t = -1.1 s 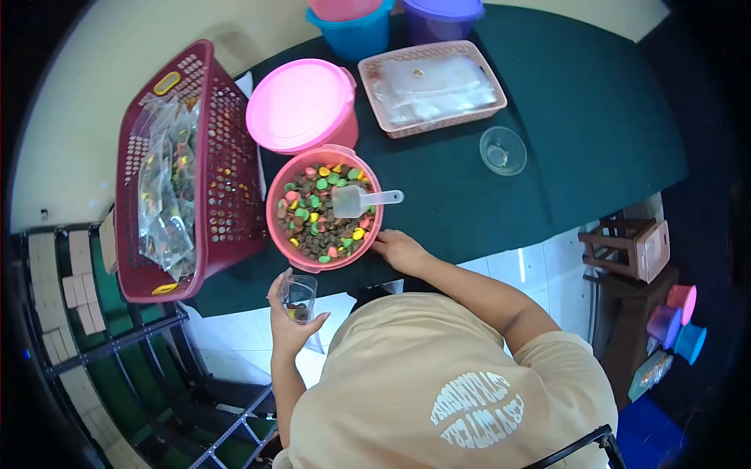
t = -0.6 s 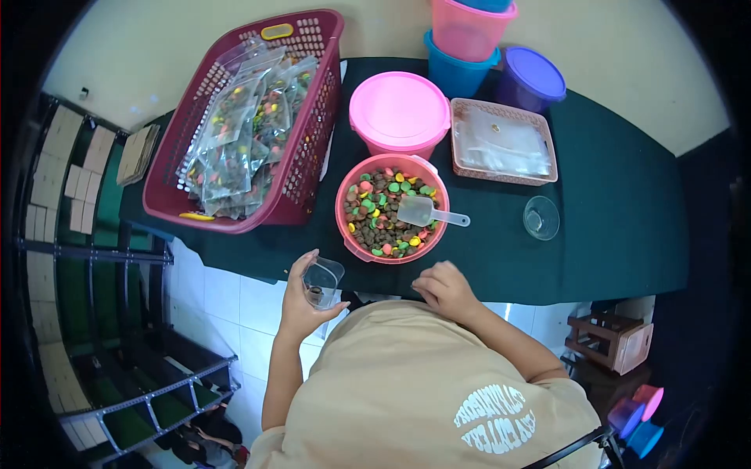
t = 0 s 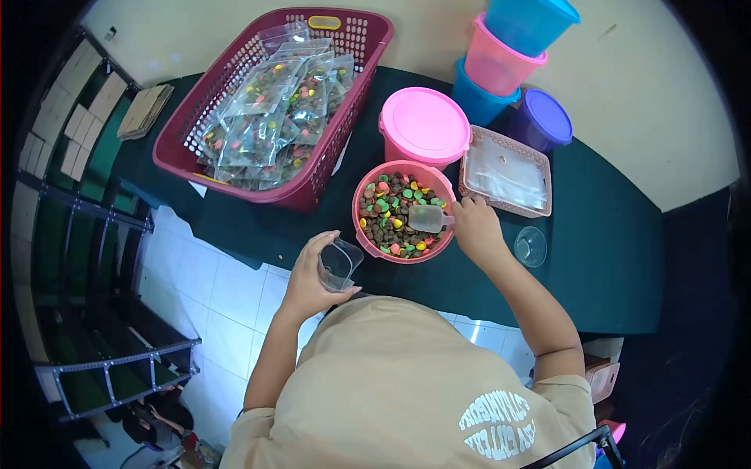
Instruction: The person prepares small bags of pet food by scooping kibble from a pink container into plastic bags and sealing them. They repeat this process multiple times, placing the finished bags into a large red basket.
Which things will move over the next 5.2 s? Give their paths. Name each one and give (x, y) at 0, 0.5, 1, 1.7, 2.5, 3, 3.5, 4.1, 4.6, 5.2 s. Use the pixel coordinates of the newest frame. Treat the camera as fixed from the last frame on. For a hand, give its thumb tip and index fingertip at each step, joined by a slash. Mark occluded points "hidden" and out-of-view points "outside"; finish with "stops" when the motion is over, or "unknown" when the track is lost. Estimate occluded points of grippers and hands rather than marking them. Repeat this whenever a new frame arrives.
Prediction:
clear plastic zip bag: (339, 265) (347, 273) (345, 262) (326, 237) (325, 230) (328, 229) (326, 228) (334, 231) (334, 231) (387, 255)
translucent plastic scoop: (429, 218) (421, 233) (399, 240) (399, 221) (419, 185) (385, 212) (389, 228) (374, 221) (354, 161) (402, 209)
left hand: (355, 293)/(333, 235) (362, 294)/(341, 241) (363, 280)/(337, 228) (337, 262)/(328, 203) (333, 256)/(328, 195) (335, 255)/(334, 194) (332, 256)/(335, 194) (345, 252)/(341, 187) (296, 250)/(382, 169) (360, 240)/(438, 184)
right hand: (454, 227)/(456, 212) (437, 230)/(441, 227) (411, 238)/(420, 236) (411, 219)/(417, 224) (428, 193)/(434, 192) (398, 233)/(395, 221) (395, 234)/(394, 228) (396, 214)/(395, 213) (391, 91)/(389, 71) (422, 184)/(404, 179)

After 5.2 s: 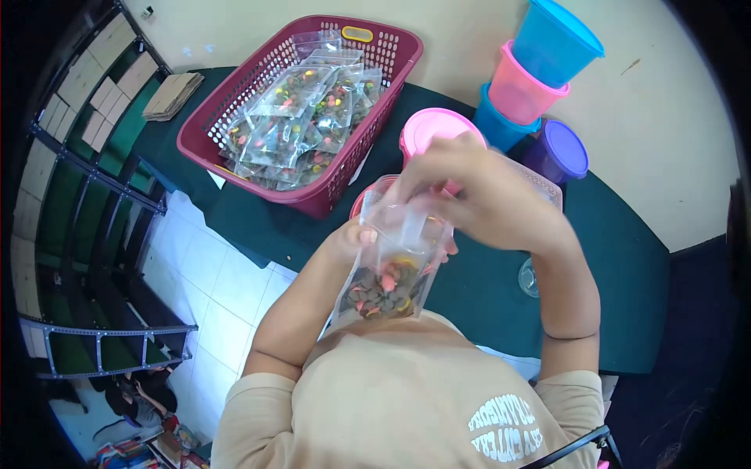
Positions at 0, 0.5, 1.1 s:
clear plastic zip bag: (391, 267) (313, 256) (294, 244)
translucent plastic scoop: (411, 225) (421, 236) (534, 254)
left hand: (367, 249)/(448, 205) (288, 235)/(301, 171) (277, 242)/(275, 168)
right hand: (431, 204)/(415, 197) (458, 233)/(459, 233) (553, 280)/(554, 281)

